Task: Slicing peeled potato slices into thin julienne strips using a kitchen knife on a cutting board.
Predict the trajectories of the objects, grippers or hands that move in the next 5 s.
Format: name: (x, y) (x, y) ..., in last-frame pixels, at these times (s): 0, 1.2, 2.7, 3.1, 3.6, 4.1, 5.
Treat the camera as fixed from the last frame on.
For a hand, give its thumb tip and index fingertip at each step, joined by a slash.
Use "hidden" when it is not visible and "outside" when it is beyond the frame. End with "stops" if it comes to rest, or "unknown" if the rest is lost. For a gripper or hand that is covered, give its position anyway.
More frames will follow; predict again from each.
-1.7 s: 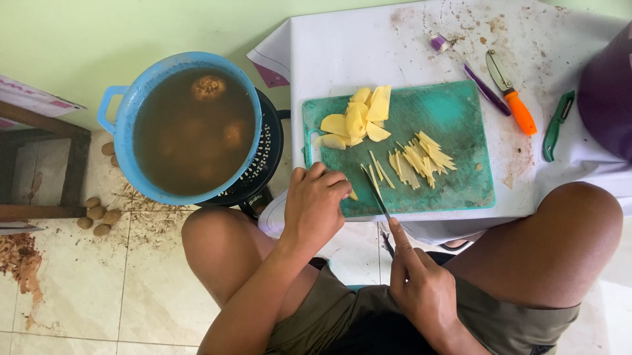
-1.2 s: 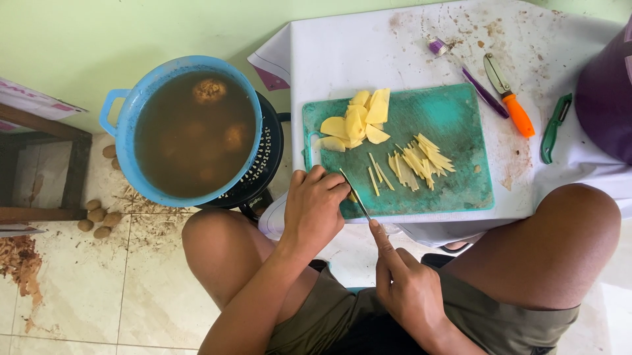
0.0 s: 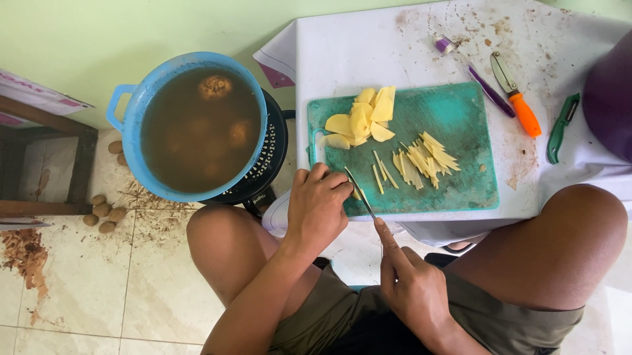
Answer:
black-handled kitchen knife: (371, 212) (374, 212) (369, 213) (366, 209) (370, 212) (366, 212) (412, 199)
left hand: (336, 196)/(349, 188) (336, 197)/(349, 188) (337, 198)/(347, 191) (336, 198)/(345, 192) (341, 195)/(344, 196) (340, 196)/(345, 194) (358, 191)/(365, 182)
right hand: (393, 257)/(381, 219) (393, 256)/(384, 217) (387, 254)/(378, 215) (385, 246)/(374, 211) (390, 252)/(379, 216) (386, 251)/(374, 214) (431, 229)/(416, 203)

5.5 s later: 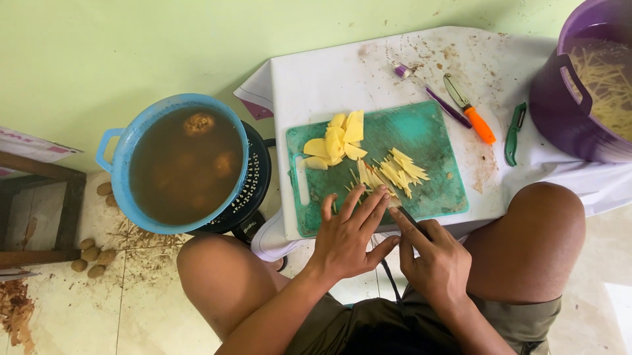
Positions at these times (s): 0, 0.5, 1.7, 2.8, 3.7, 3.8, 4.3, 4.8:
black-handled kitchen knife: (397, 207) (412, 218) (395, 216) (413, 211) (377, 237) (378, 237) (380, 234) (362, 233)
thin potato slice: (315, 163) (315, 163) (315, 163) (316, 166) (332, 201) (334, 202) (339, 208) (338, 214)
pile of julienned potato strips: (393, 173) (396, 172) (399, 175) (416, 170) (408, 174) stops
left hand: (396, 237)/(386, 194) (398, 225)/(390, 185) (322, 188)/(316, 169) (314, 172)/(304, 156) (335, 217)/(334, 211) (336, 213)/(332, 212) (331, 213)/(327, 197) (323, 213)/(332, 207)
right hand: (411, 233)/(396, 210) (440, 245)/(423, 225) (413, 249)/(414, 225) (429, 245)/(431, 220) (394, 272)/(391, 241) (394, 273)/(392, 242) (395, 268)/(394, 237) (382, 266)/(369, 236)

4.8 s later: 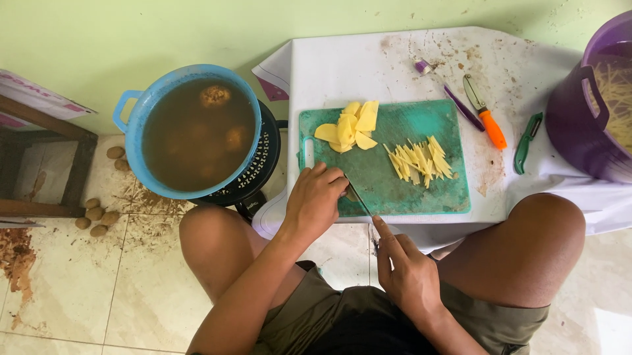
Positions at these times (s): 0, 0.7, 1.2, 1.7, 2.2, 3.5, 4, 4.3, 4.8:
black-handled kitchen knife: (370, 215) (367, 215) (366, 212) (395, 217) (370, 218) (365, 206) (375, 221) (392, 213) (371, 220)
right hand: (387, 248)/(378, 218) (385, 248)/(374, 218) (383, 245)/(373, 214) (412, 249)/(405, 222) (387, 251)/(377, 223) (381, 239)/(372, 208) (395, 256)/(385, 228) (409, 244)/(402, 218) (387, 252)/(379, 224)

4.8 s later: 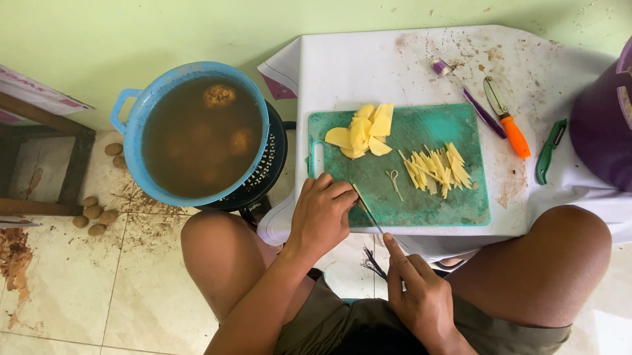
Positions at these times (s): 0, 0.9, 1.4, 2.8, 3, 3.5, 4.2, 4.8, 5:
black-handled kitchen knife: (380, 230) (372, 219) (389, 233) (395, 223) (390, 224) (378, 225) (398, 249) (396, 234) (425, 221)
thin potato slice: (359, 202) (357, 201) (357, 203) (359, 201) (360, 196) (353, 193) (357, 195) (370, 193) hidden
left hand: (345, 203)/(355, 197) (343, 202)/(352, 199) (343, 203)/(353, 201) (342, 205)/(353, 201) (342, 197)/(350, 196) (347, 198)/(348, 195) (348, 196)/(349, 194) (333, 184)/(333, 176) (336, 186)/(336, 178)
right hand: (397, 264)/(390, 236) (388, 256)/(380, 225) (406, 271)/(399, 244) (410, 259)/(405, 230) (405, 261)/(399, 231) (395, 264)/(386, 233) (417, 284)/(409, 254) (416, 270)/(408, 241) (441, 254)/(434, 224)

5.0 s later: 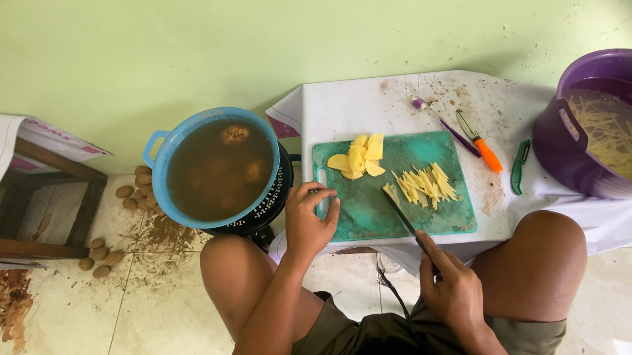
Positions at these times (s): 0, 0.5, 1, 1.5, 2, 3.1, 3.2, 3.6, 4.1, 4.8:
black-handled kitchen knife: (413, 231) (428, 227) (433, 229) (430, 229) (390, 239) (376, 237) (374, 237) (372, 239) (370, 239) (390, 253)
small potato slice: (352, 175) (352, 175) (356, 169) (352, 175) (366, 211) (357, 220) stops
left hand: (336, 203)/(335, 196) (340, 199)/(340, 190) (359, 166)/(350, 155) (355, 177)/(353, 175) (364, 215)/(351, 198) (345, 219)/(354, 215) (344, 218)/(353, 214) (344, 218)/(353, 219) (344, 220)/(354, 213) (343, 220)/(353, 219)
right hand: (429, 260)/(420, 233) (442, 260)/(441, 233) (444, 262)/(446, 236) (441, 262)/(443, 235) (402, 271)/(398, 239) (391, 272)/(383, 241) (390, 273)/(382, 240) (388, 275)/(379, 241) (388, 276)/(377, 241) (409, 291)/(400, 259)

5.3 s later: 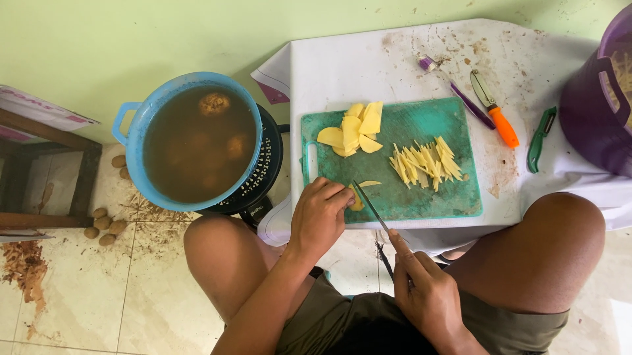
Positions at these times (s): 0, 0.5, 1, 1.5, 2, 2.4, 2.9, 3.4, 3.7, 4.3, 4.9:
black-handled kitchen knife: (385, 227) (376, 222) (375, 226) (369, 218) (396, 232) (402, 223) (405, 228) (406, 231) (376, 221) (373, 219) (376, 231)
left hand: (342, 202)/(352, 200) (345, 203)/(353, 196) (344, 204)/(353, 200) (342, 204)/(354, 197) (343, 202)/(353, 202) (341, 206)/(355, 198) (344, 204)/(374, 186) (343, 200)/(352, 198) stops
right hand: (403, 261)/(394, 233) (395, 260)/(384, 228) (393, 264)/(382, 229) (387, 254)/(376, 221) (417, 274)/(408, 243) (424, 261)/(409, 234) (430, 268)/(410, 240) (419, 271)/(416, 241) (393, 257)/(383, 226) (393, 257)/(379, 224) (397, 268)/(385, 236)

